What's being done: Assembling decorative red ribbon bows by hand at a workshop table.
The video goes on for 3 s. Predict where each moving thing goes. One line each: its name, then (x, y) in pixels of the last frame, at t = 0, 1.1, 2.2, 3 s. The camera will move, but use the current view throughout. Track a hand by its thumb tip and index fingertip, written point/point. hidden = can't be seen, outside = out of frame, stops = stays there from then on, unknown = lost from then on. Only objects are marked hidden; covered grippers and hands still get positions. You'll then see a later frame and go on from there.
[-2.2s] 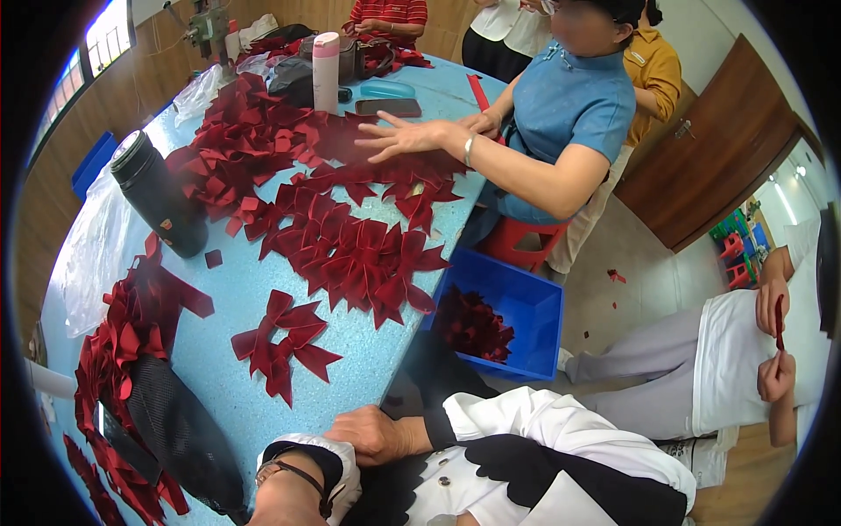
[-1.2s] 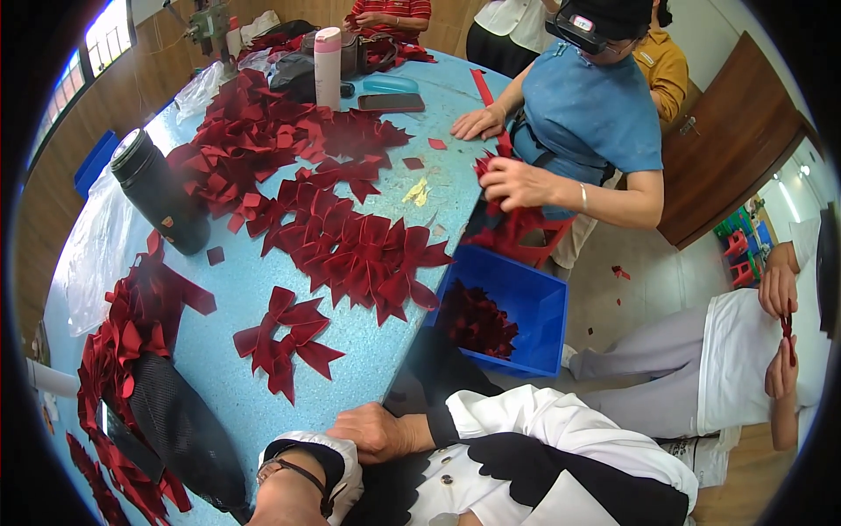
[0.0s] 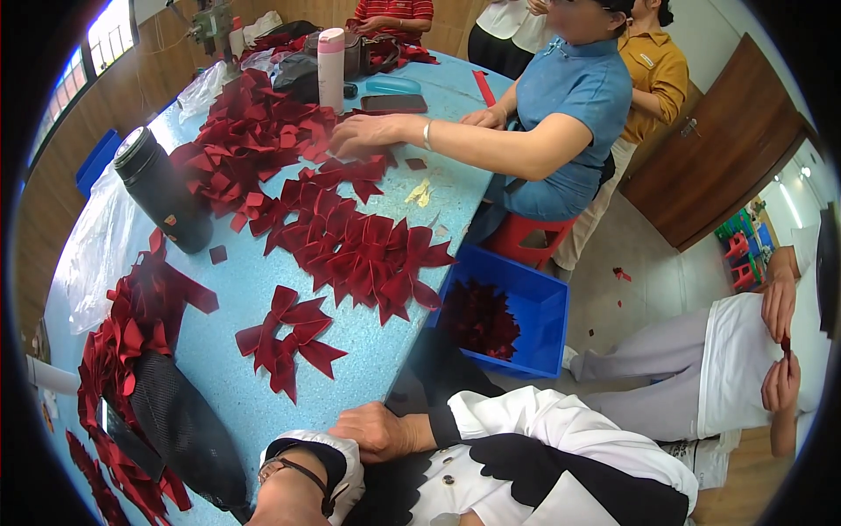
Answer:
right hand: (343, 449)/(331, 433) (343, 450)/(330, 433) (338, 446)/(344, 439) (337, 450)/(346, 445)

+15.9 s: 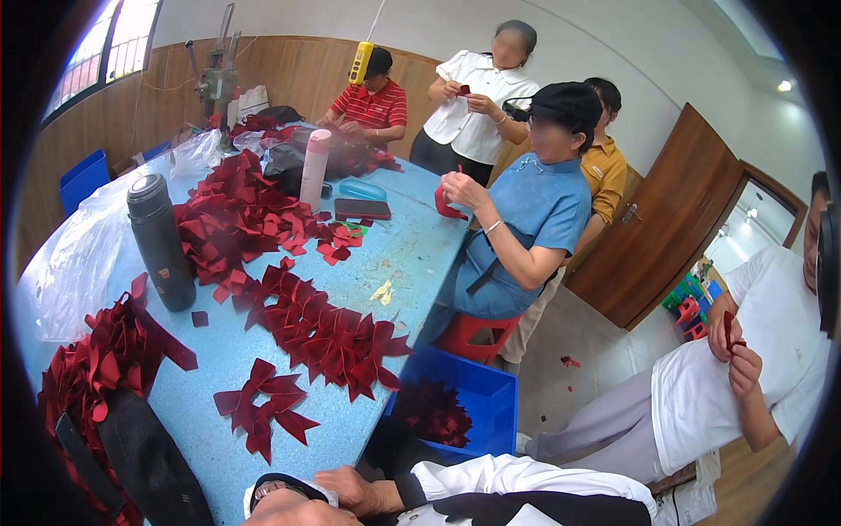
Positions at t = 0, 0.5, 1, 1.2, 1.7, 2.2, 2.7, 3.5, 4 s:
red ribbon strip: hidden hidden hidden hidden hidden hidden hidden (153, 341) (133, 264)
right hand: (321, 503)/(318, 493) (320, 503)/(318, 492) (319, 502)/(317, 492) (319, 502)/(317, 492) (319, 503)/(316, 493) (318, 489)/(303, 479) (228, 355)/(225, 353) (161, 326)/(162, 319) (148, 203)/(144, 200)

